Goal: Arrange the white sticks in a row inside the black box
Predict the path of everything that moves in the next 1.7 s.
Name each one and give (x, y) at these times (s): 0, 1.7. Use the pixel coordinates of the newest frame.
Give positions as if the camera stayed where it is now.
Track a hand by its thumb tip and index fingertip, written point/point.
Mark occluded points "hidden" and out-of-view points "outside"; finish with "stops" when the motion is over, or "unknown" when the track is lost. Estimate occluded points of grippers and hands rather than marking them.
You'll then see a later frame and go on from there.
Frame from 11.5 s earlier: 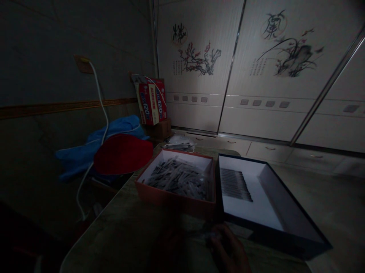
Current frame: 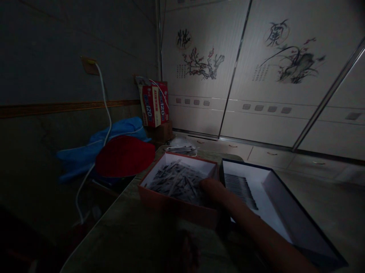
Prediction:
right hand: (200, 190)/(200, 189) (211, 187)/(207, 184)

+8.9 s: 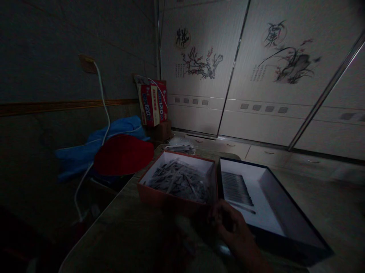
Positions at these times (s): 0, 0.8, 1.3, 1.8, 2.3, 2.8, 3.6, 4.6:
white stick in clear wrapper: (188, 244) (200, 235) (199, 236) (200, 236) (201, 237) stops
left hand: (181, 236)/(185, 227) (190, 233)/(190, 231) (192, 230)/(195, 234) (190, 231)/(194, 233) (186, 231)/(190, 225) (188, 231)/(191, 226) (190, 238)/(190, 235) (187, 230)/(190, 225)
right hand: (214, 221)/(216, 222) (209, 244)/(208, 245) (209, 243)/(207, 242) (211, 241)/(207, 243) (209, 245)/(205, 239) (211, 248)/(204, 246) (209, 246)/(202, 249) (209, 245)/(201, 241)

